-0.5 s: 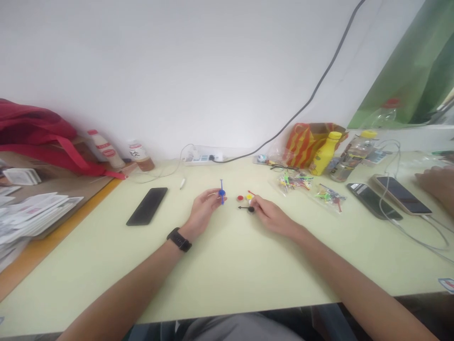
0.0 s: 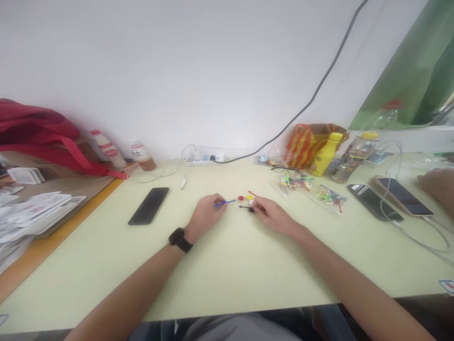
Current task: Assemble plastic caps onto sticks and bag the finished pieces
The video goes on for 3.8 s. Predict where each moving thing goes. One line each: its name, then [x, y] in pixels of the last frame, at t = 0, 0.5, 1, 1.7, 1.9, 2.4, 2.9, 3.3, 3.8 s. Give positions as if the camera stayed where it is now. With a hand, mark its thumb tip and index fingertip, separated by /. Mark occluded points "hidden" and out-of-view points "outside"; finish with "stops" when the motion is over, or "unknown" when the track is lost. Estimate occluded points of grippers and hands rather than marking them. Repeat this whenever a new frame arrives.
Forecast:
black plastic cap: [251, 210] [251, 210] [250, 208] [248, 205] [247, 203] [240, 210] [241, 207] [242, 208] [239, 204]
left hand: [228, 206]/[225, 204] [236, 210]/[235, 203] [239, 213]/[239, 208] [226, 197]/[231, 196] [228, 199]/[234, 196] [240, 209]/[246, 204] [240, 211]/[240, 205] [240, 210]/[241, 205] [238, 207]/[239, 203]
right hand: [256, 209]/[255, 212] [258, 209]/[254, 215] [253, 212]/[253, 215] [252, 212]/[251, 216] [253, 208]/[247, 206] [246, 213]/[240, 212] [245, 213]/[239, 203] [244, 214]/[239, 199] [243, 217]/[243, 195]

